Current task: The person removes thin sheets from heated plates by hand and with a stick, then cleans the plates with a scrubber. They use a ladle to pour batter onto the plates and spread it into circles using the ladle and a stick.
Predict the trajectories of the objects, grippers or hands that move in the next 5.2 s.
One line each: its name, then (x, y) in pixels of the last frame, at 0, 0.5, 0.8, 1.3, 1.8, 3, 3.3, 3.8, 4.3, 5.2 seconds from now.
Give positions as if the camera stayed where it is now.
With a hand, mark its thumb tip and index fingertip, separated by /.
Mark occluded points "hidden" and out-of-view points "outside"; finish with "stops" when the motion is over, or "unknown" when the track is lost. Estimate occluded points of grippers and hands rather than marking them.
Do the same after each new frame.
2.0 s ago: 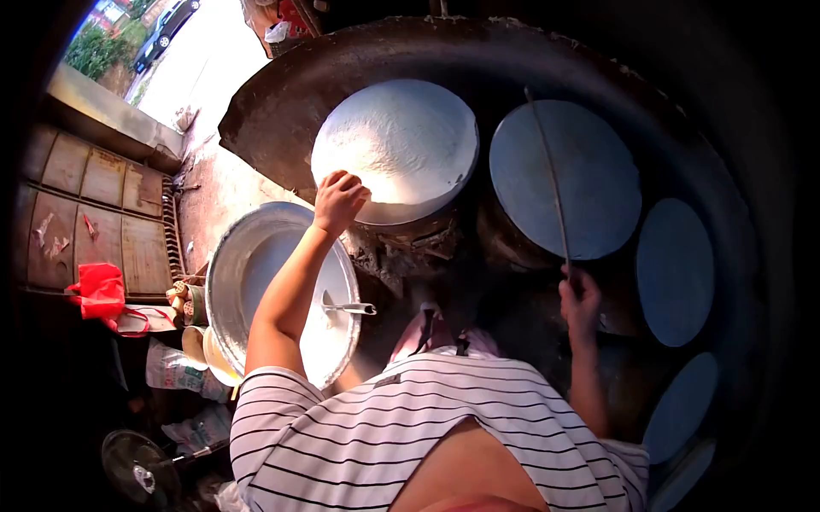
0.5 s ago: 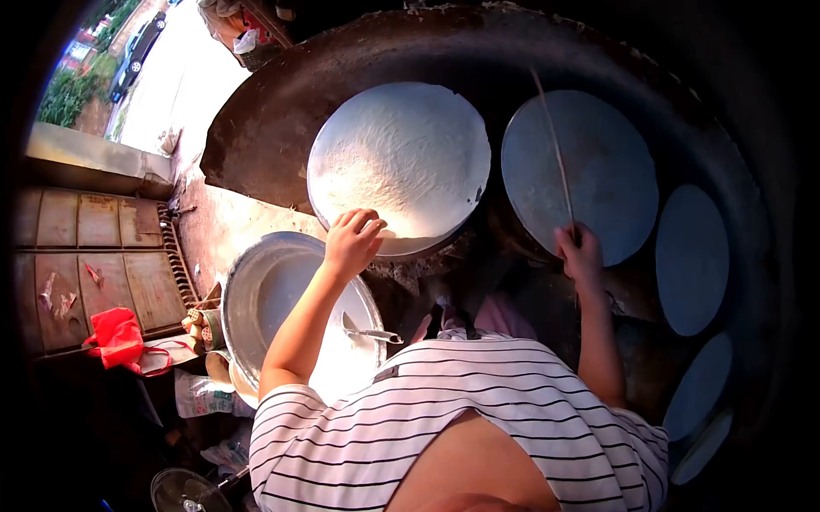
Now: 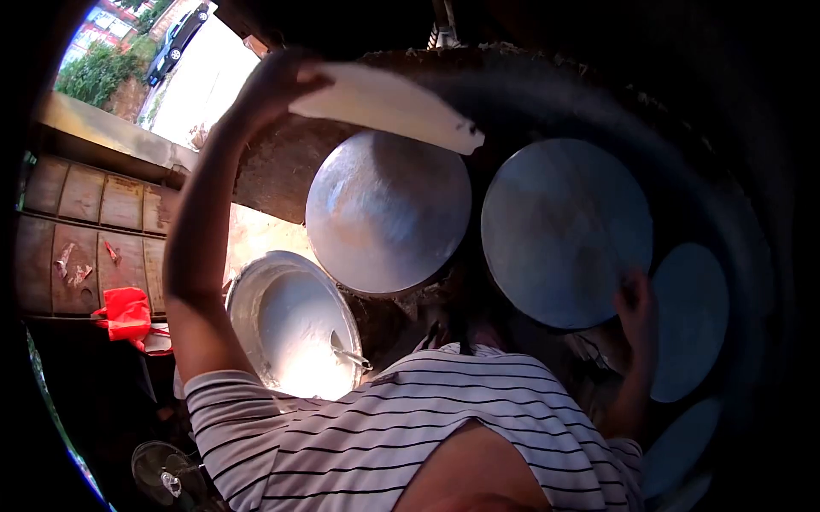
long wooden stick: (607, 237) (611, 239) (614, 240) (644, 363) (669, 320) (596, 136) (598, 283) (750, 334) outside hidden
thin round pale sheet: (391, 105) (494, 80) (566, 72) (596, 247) (584, 250) (582, 237) (545, 251) (624, 303) (604, 506) hidden

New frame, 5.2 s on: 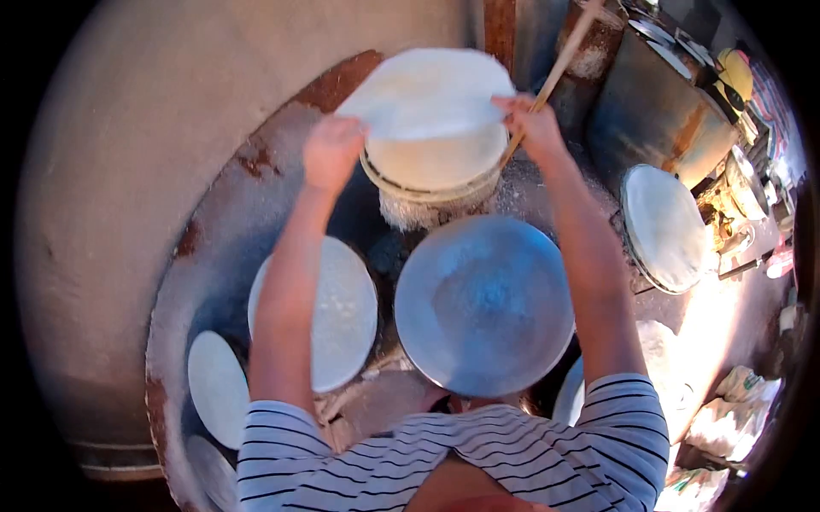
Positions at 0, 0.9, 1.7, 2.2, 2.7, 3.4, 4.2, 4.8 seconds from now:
long wooden stick: (559, 67) (513, 100) (719, 360) (688, 478) (689, 450) (689, 450) (676, 434) (689, 419)
thin round pale sheet: (429, 96) (433, 138) (443, 144) stops
thin round pale sheet: (656, 365) (656, 365) (656, 365) (656, 365) (629, 404) (674, 410) (652, 219) (663, 230)
left hand: (362, 140)/(363, 135) (305, 294)/(307, 282) (438, 363)/(452, 353) (568, 486)/(590, 477) (618, 466)/(628, 463) (690, 447)/(692, 442) (636, 196)/(632, 195) (637, 219)/(629, 218)
right hand: (507, 112)/(503, 106) (494, 140)/(496, 139) (681, 390)/(679, 402) (648, 496)/(644, 502) (648, 487)/(645, 495) (651, 484)/(648, 492) (637, 465)/(634, 475) (647, 454)/(641, 466)

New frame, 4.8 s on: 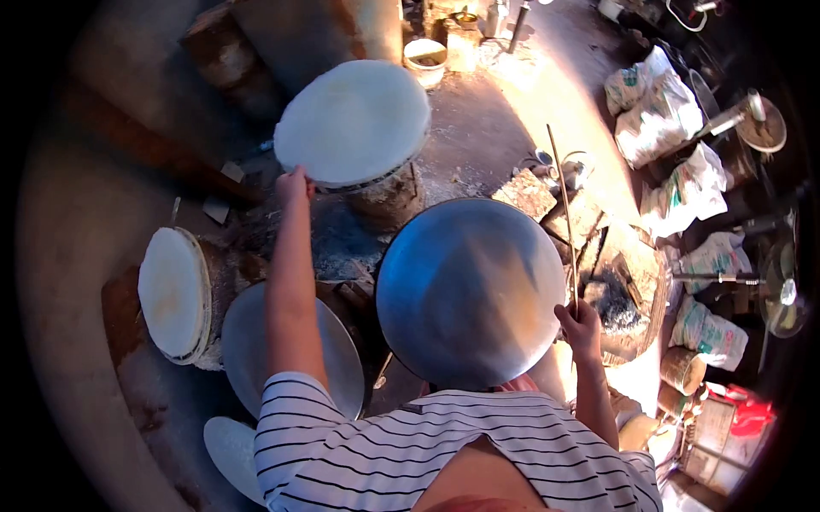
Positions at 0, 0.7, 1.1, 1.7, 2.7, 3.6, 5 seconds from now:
long wooden stick: (568, 224) (561, 226) (510, 336) (348, 438) outside (340, 468) outside
steel wool scrubber: (615, 307) (615, 307) (557, 326) (548, 245) (433, 388) (447, 274) (233, 387)
left hand: (300, 166)/(298, 172) (583, 350)/(588, 345) (564, 396)/(568, 387) (469, 457)/(474, 448) (437, 496)/(437, 488) (450, 459)/(453, 453) outside
right hand: (558, 306)/(566, 319) (625, 323)/(618, 299) (567, 328)/(574, 304) (547, 257)/(549, 240) (423, 378)/(418, 372) (455, 277)/(452, 273) (234, 394)/(233, 389)

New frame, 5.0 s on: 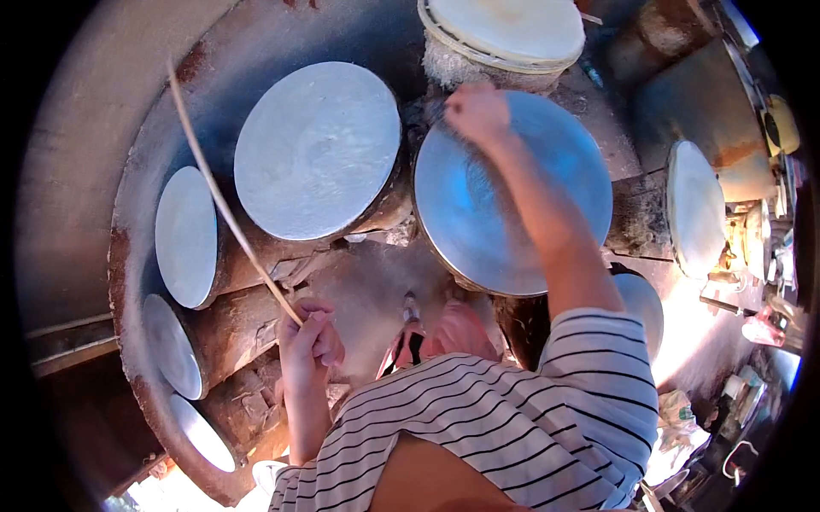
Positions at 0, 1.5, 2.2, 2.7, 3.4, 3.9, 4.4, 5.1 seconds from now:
long wooden stick: (220, 205) (177, 480) (147, 453) (160, 463) (171, 471) outside outside outside
steel wool scrubber: (459, 109) (209, 392) (157, 298) (178, 392) (194, 394) (184, 407) (178, 400) (217, 445)
left hand: (317, 314)/(325, 310) (224, 476)/(224, 474) (175, 441)/(173, 436) (178, 445)/(179, 442) (187, 457)/(186, 453) (227, 505)/(224, 501) (236, 507)/(235, 503) (230, 506)/(228, 503)
right hand: (456, 114)/(458, 110) (206, 384)/(200, 381) (151, 297)/(150, 293) (177, 387)/(176, 387) (186, 381)/(184, 382) (181, 405)/(179, 404) (173, 403)/(172, 401) (213, 440)/(211, 441)

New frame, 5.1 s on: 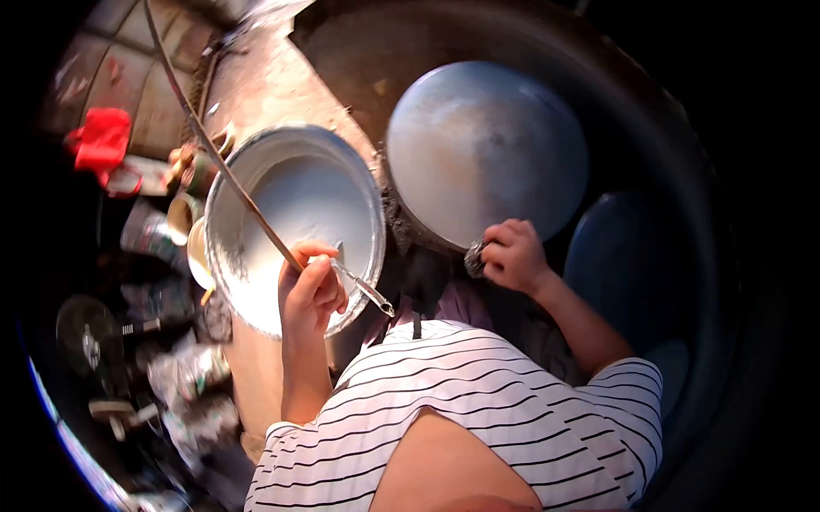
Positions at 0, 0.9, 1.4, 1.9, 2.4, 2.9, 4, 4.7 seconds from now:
long wooden stick: (211, 151) outside outside (448, 478) (360, 328) (299, 276) (253, 327) (216, 327)
steel wool scrubber: (478, 259) (356, 469) (307, 482) hidden hidden hidden hidden hidden
metal ladle: (359, 282) hidden hidden hidden (327, 283) (264, 263) (197, 288) (152, 294)
left hand: (318, 259)/(329, 253) (418, 496)/(421, 498) outside (338, 416)/(351, 411) (350, 296)/(347, 287) (267, 279)/(267, 260) (198, 293)/(195, 316) (150, 292)/(147, 312)
right hand: (491, 258)/(494, 258) (353, 485)/(359, 486) (311, 497)/(314, 500) (384, 468)/(380, 458) (386, 391)/(390, 374) (334, 306)/(337, 301) (268, 362)/(264, 341) (235, 364)/(230, 342)

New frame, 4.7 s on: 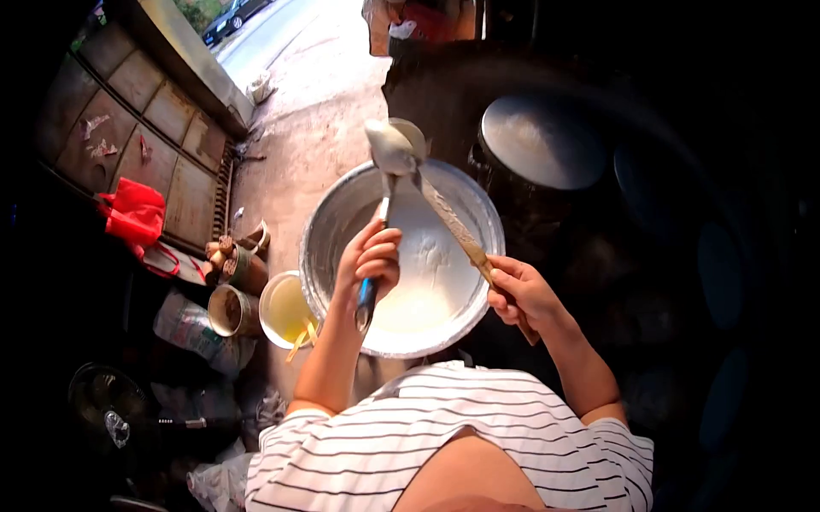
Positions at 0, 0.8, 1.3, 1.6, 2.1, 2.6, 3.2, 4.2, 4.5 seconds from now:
long wooden stick: (464, 241) (566, 286) (689, 462) outside outside outside outside outside outside
metal ladle: (386, 205) (547, 222) (737, 431) hidden outside outside (689, 504) (721, 475) (724, 472)
left hand: (372, 212)/(366, 233) (536, 225)/(525, 234) (734, 425)/(731, 425) unknown
right hand: (496, 270)/(475, 262) (569, 337)/(562, 323) (657, 493)/(657, 486) outside outside outside outside outside outside

